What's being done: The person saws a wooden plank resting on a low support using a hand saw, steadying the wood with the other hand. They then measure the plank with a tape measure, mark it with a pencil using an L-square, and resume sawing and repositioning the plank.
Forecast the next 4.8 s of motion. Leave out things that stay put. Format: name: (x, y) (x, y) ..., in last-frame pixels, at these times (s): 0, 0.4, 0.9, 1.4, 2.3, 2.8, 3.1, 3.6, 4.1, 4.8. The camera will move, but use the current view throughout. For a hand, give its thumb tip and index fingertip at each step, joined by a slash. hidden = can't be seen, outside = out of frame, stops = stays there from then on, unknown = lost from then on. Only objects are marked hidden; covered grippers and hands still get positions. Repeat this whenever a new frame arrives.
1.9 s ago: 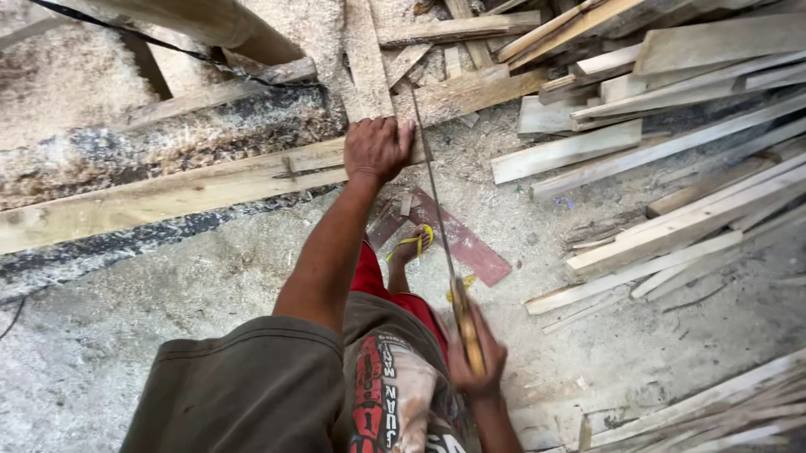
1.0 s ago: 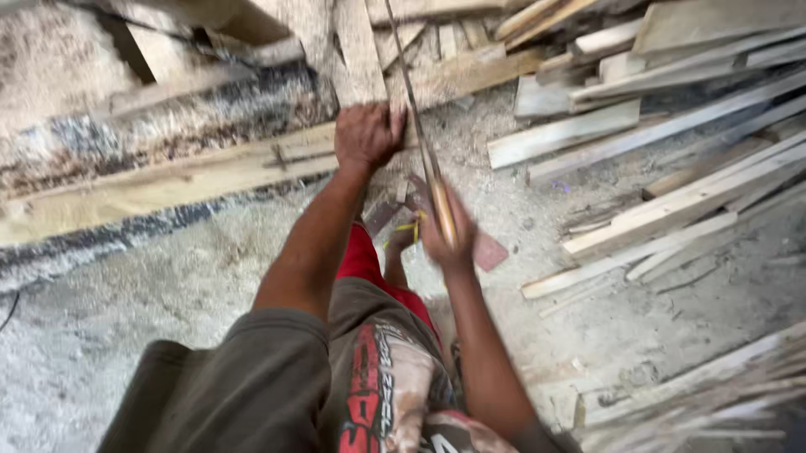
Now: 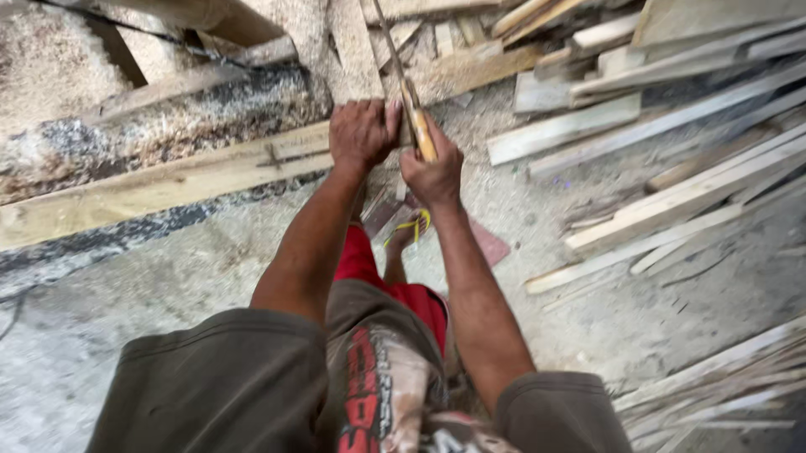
hand saw with yellow wooden handle: (407, 91) (435, 211) (444, 248) (447, 269) (406, 91) (405, 86) (449, 269) (437, 219) (418, 140) (447, 270)
right hand: (419, 160)/(425, 128) (449, 273)/(460, 239) (459, 320)/(472, 280) (459, 336)/(473, 303) (413, 145)/(415, 115) (414, 148)/(416, 121) (462, 350)/(477, 310) (456, 293)/(464, 249) (420, 208)/(434, 170) (462, 348)/(475, 304)

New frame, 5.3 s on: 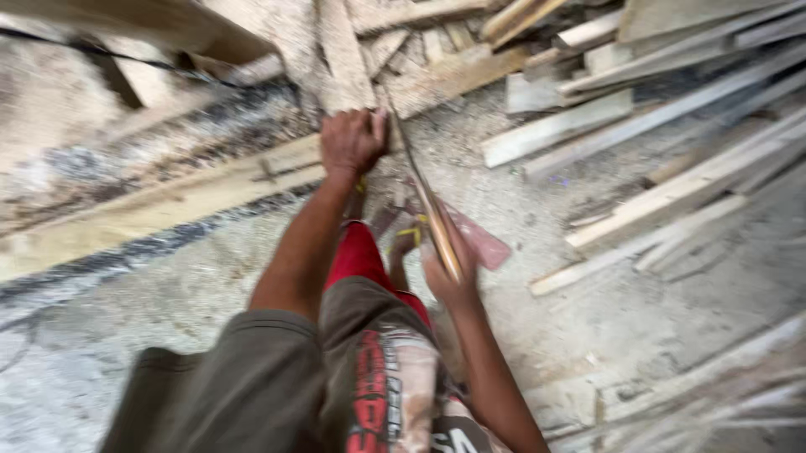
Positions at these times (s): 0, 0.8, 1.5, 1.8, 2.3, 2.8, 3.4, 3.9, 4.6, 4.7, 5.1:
hand saw with yellow wooden handle: (424, 195) (432, 229) (394, 115) (433, 237) (407, 148) (391, 99) (398, 111) (388, 88) (394, 100) (418, 184) (397, 109)
right hand: (436, 253)/(439, 212) (445, 293)/(459, 255) (405, 172)/(414, 138) (453, 312)/(460, 269) (418, 219)/(429, 179) (392, 146)/(400, 125) (395, 157)/(406, 140) (390, 136)/(397, 127) (389, 137)/(402, 123) (426, 237)/(437, 200) (406, 163)/(407, 142)

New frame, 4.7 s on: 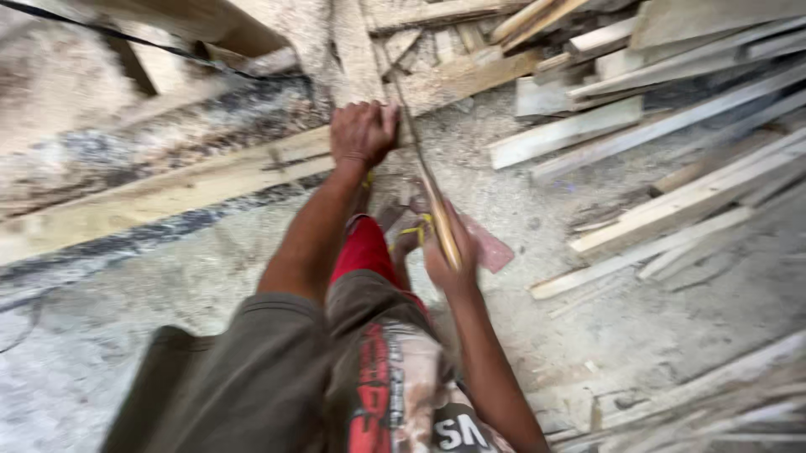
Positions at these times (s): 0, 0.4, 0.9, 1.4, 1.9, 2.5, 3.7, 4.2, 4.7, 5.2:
hand saw with yellow wooden handle: (424, 176) (407, 103) (424, 161) (444, 249) (446, 251) (448, 248) (454, 251) (431, 170) (413, 104) (406, 90)
left hand: (396, 106)/(379, 119) (394, 105)/(378, 117) (392, 107)/(377, 123) (399, 109)/(382, 122) (398, 108)/(382, 119) (401, 112)/(382, 125) (400, 107)/(386, 122) (400, 103)/(383, 118) (403, 94)/(386, 105) (399, 97)/(383, 115)
right hand: (431, 229)/(442, 192) (413, 156)/(415, 136) (430, 208)/(439, 173) (454, 319)/(468, 278) (461, 333)/(472, 289) (464, 321)/(478, 283) (472, 333)/(481, 292) (439, 235)/(453, 197) (414, 149)/(426, 128) (417, 153)/(419, 137)

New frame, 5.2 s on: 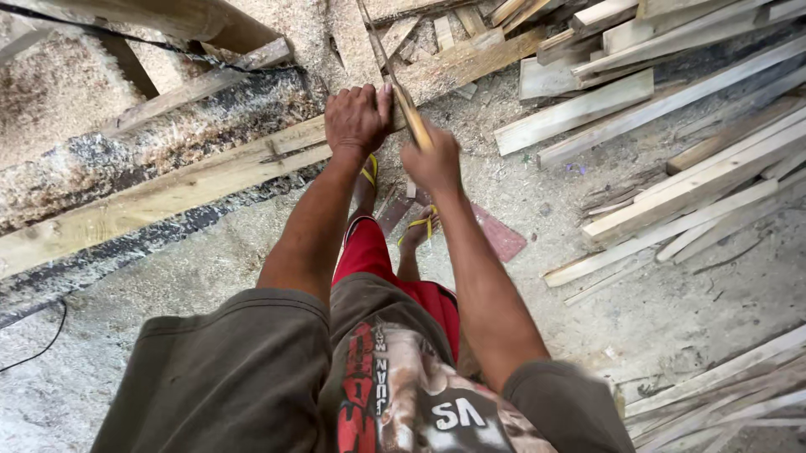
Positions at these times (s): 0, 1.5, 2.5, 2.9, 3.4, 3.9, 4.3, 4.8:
hand saw with yellow wooden handle: (393, 82) (442, 211) (431, 164) (433, 154) (528, 304) outside outside outside
left hand: (387, 90)/(373, 108) (388, 91)/(373, 102) (387, 91)/(372, 108) (388, 86)/(373, 103) (414, 106)/(410, 85) (484, 436)/(467, 412) outside outside
right hand: (407, 143)/(409, 127) (455, 278)/(464, 235) (433, 218)/(442, 178) (430, 203)/(444, 170) (477, 322)/(501, 309) outside outside outside

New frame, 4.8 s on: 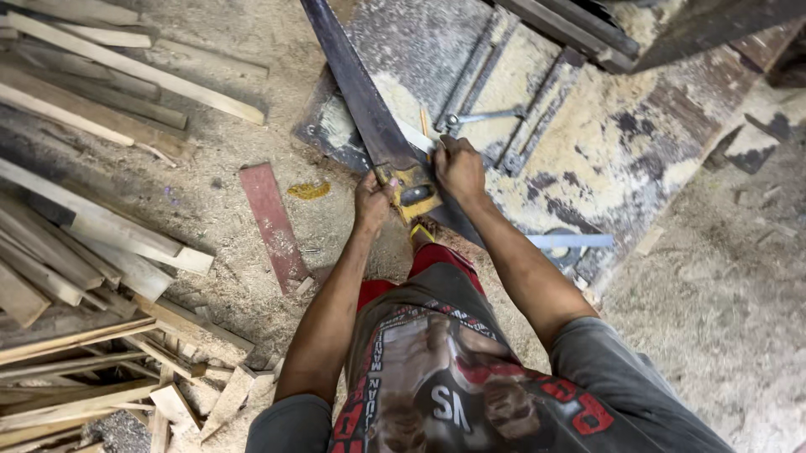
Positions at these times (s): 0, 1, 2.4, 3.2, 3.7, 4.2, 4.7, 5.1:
hand saw with yellow wooden handle: (374, 123) (339, 135) (386, 150) stops
small metal L-square: (417, 138) (385, 121) (196, 341) outside outside outside (351, 345) (429, 301)
yellow pencil: (423, 122) (415, 130) (237, 306) outside outside outside (342, 339) (428, 289)
left hand: (398, 176)/(397, 164) (388, 179)/(383, 165) (229, 352)/(236, 349) outside outside (243, 443)/(238, 449) (345, 327)/(330, 324) (422, 291)/(406, 278)
right hand: (439, 147)/(439, 136) (418, 142)/(420, 126) (253, 311)/(241, 296) outside outside outside/(218, 449) (366, 345)/(353, 324) (438, 290)/(436, 275)

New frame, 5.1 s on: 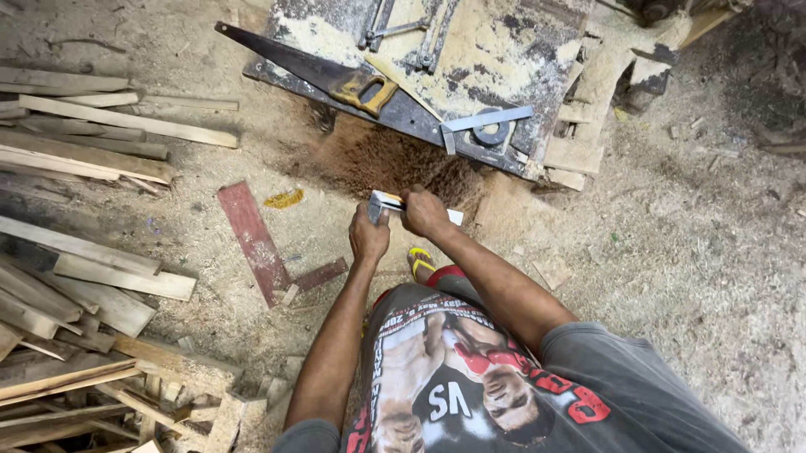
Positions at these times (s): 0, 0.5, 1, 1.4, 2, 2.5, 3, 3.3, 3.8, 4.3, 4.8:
small metal L-square: (393, 204) (397, 166) (414, 74) (399, 67) hidden hidden hidden hidden hidden hidden hidden
yellow pencil: (393, 204) (416, 179) (424, 98) (314, 57) outside outside outside outside outside outside outside
left hand: (388, 209)/(371, 201) (382, 197)/(360, 183) (379, 127)/(367, 121) (308, 99)/(298, 100) (154, 11)/(154, 26) outside outside outside outside outside outside
right hand: (405, 209)/(401, 199) (414, 190)/(422, 181) (417, 103)/(431, 99) (314, 66)/(317, 63) outside outside outside outside outside outside outside

